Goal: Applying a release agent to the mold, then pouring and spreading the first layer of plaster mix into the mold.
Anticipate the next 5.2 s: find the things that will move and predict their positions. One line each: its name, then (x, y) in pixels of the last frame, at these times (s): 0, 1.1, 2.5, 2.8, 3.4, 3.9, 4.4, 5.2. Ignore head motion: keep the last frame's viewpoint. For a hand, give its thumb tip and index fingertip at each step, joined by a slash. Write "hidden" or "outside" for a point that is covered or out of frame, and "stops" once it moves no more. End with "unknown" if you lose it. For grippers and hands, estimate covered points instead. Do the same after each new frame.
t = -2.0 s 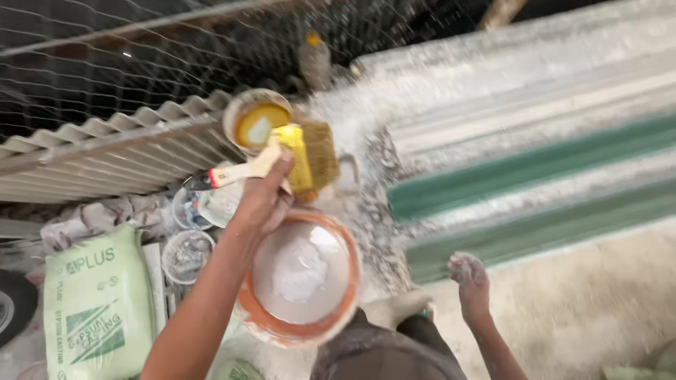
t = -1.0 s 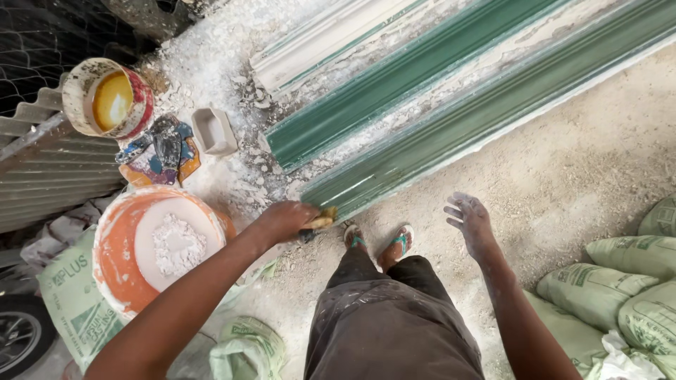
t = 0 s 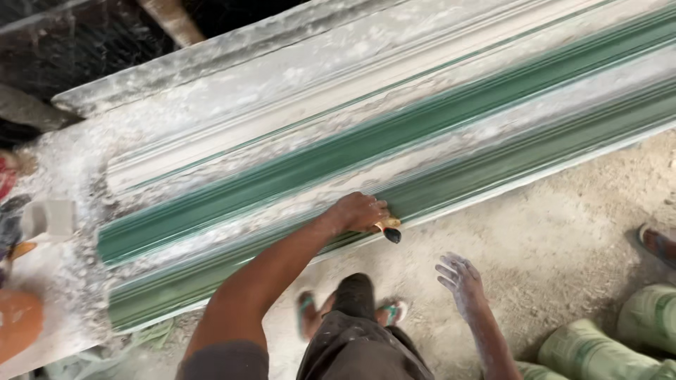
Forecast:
wide paintbrush with wooden handle: (388, 225) outside outside outside (577, 132) (398, 209) (219, 282) (266, 262)
left hand: (380, 237)/(388, 223) outside outside outside (571, 136)/(568, 113) (393, 212)/(397, 182) (216, 290)/(216, 255) (277, 267)/(269, 250)
right hand: (457, 267)/(448, 259) outside outside outside (645, 86)/(635, 83) (448, 159)/(437, 159) (360, 214)/(365, 199) (427, 230)/(424, 221)

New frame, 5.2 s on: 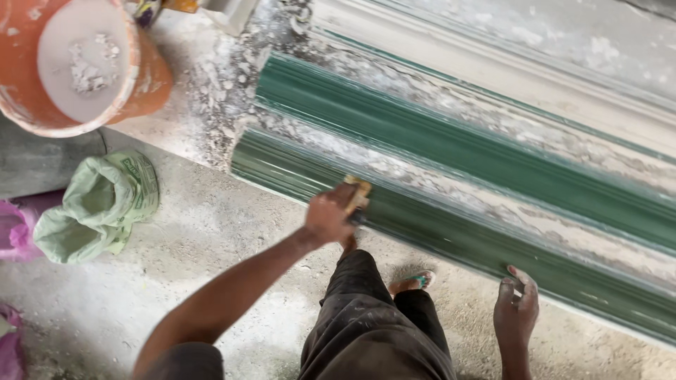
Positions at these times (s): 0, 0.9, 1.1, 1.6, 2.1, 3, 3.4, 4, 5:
wide paintbrush with wooden handle: (357, 197) (650, 306) outside outside outside outside outside outside (206, 212)
left hand: (361, 209)/(369, 192) (634, 326)/(643, 306) outside outside outside outside outside outside (210, 203)/(236, 197)
right hand: (510, 288)/(512, 276) outside outside outside outside unknown

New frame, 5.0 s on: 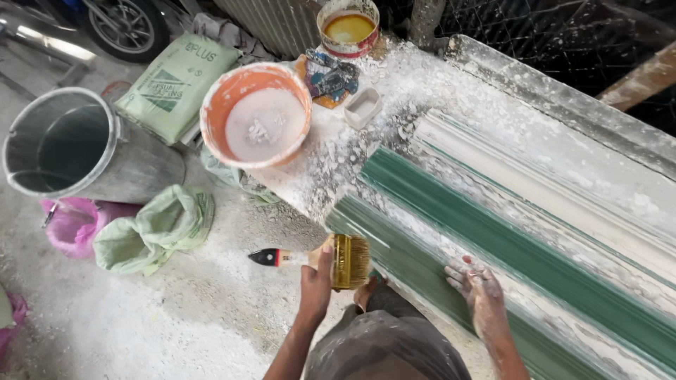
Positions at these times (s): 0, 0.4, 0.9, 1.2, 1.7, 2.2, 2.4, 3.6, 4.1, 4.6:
wide paintbrush with wooden handle: (320, 260) (308, 168) (319, 1) (352, 17) (350, 19) (367, 17) (420, 120) (396, 207) (564, 314) outside
left hand: (329, 252)/(344, 253) (317, 158)/(328, 164) (328, 7)/(323, 16) (361, 20)/(357, 32) (356, 23)/(354, 28) (380, 23)/(386, 17) (417, 116)/(435, 110) (388, 207)/(403, 206) (543, 307)/(552, 302) outside
right hand: (474, 276)/(466, 272) (474, 264)/(472, 257) (388, 209)/(386, 202) (371, 185)/(371, 181) (381, 205)/(383, 201) (414, 241)/(413, 240) (418, 255)/(416, 253) (446, 279)/(445, 274) (545, 372)/(540, 360) outside

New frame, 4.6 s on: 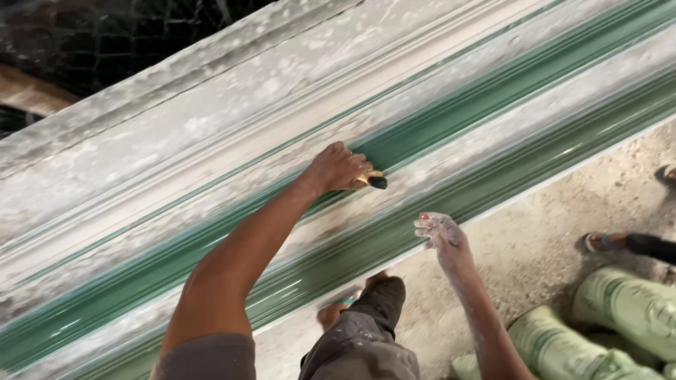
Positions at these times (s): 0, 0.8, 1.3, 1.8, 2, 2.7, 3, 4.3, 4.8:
wide paintbrush with wooden handle: (370, 178) (566, 93) outside outside outside (572, 44) (432, 117) (55, 333) (68, 307)
left hand: (363, 188)/(364, 178) (556, 99)/(562, 85) outside outside outside (561, 51)/(568, 41) (432, 117)/(428, 109) (49, 341)/(49, 313) (85, 310)/(89, 321)
right hand: (430, 230)/(423, 221) (666, 68)/(661, 60) outside outside outside (673, 53)/(668, 56) (522, 129)/(516, 129) (290, 252)/(307, 236) (341, 236)/(343, 229)

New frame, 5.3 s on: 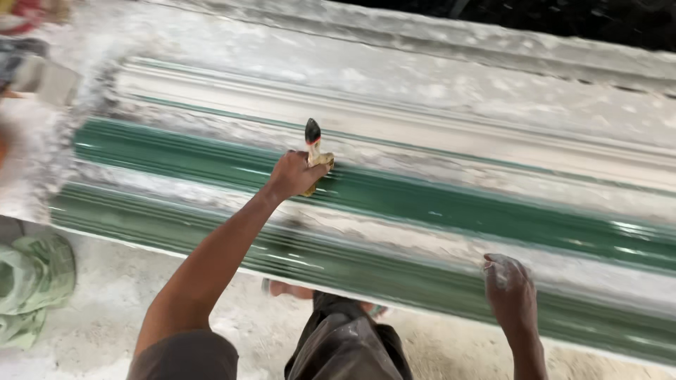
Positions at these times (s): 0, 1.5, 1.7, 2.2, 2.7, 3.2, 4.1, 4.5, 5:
wide paintbrush with wooden handle: (316, 156) outside outside outside outside (475, 199) (162, 144) (90, 128) (78, 120)
left hand: (328, 173)/(314, 179) outside outside outside outside (478, 207)/(465, 195) (176, 161)/(153, 142) (102, 142)/(94, 128) (91, 128)/(99, 134)
right hand: (492, 272)/(488, 263) outside outside outside outside (594, 258)/(579, 250) (331, 198)/(330, 196) (283, 201)/(289, 198) (274, 200)/(281, 197)

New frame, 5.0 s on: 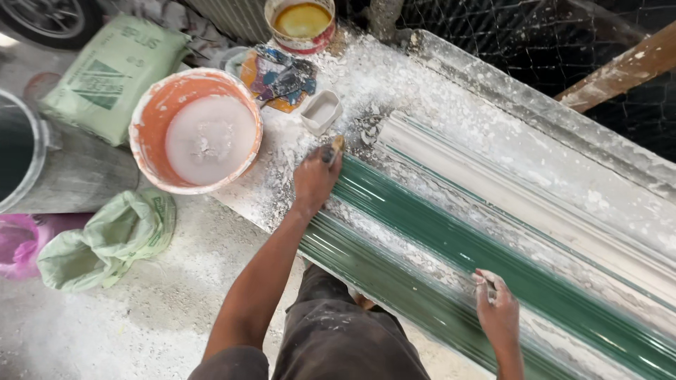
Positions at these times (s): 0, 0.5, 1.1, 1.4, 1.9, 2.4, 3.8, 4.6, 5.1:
wide paintbrush with wooden handle: (333, 151) (311, 78) (317, 11) (319, 24) (306, 9) stops
left hand: (340, 162)/(334, 163) (323, 79)/(311, 83) (313, 17)/(314, 19) (316, 30)/(318, 30) (267, 2)/outside (141, 143)/(156, 148) (164, 171)/(175, 160) (161, 166)/(171, 149) (169, 168)/(175, 154)
right hand: (483, 287)/(478, 280) (415, 243)/(414, 239) (407, 264)/(409, 260) (397, 266)/(402, 263) (387, 241)/(388, 237) (336, 217)/(341, 232) (260, 144)/(269, 158) (251, 188)/(265, 180) (236, 167)/(256, 170)

